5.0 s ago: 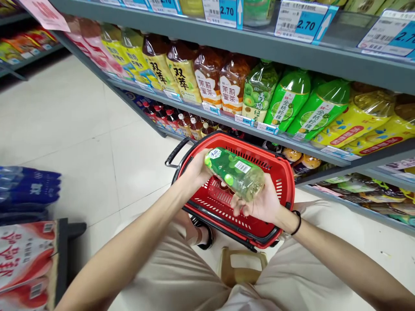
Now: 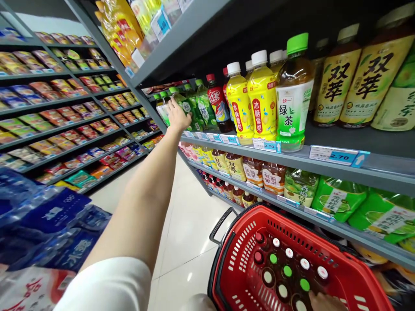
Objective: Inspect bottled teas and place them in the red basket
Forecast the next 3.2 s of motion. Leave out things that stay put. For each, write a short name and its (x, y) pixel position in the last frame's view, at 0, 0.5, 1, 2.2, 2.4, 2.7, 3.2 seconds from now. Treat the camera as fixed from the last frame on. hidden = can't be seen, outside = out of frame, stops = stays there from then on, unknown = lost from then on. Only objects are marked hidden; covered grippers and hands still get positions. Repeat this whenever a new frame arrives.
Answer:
green grape drink bottle with light green cap: (183, 109) (172, 111) (147, 115) outside outside (292, 294) outside

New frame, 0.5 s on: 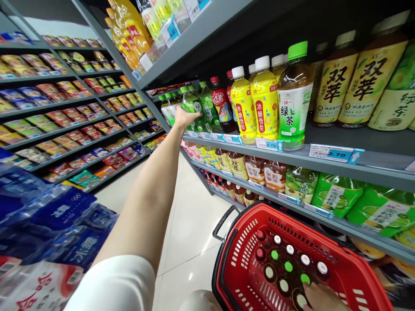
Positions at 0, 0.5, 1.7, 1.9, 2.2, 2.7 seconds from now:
green grape drink bottle with light green cap: (179, 111) (160, 115) outside outside (292, 279) outside

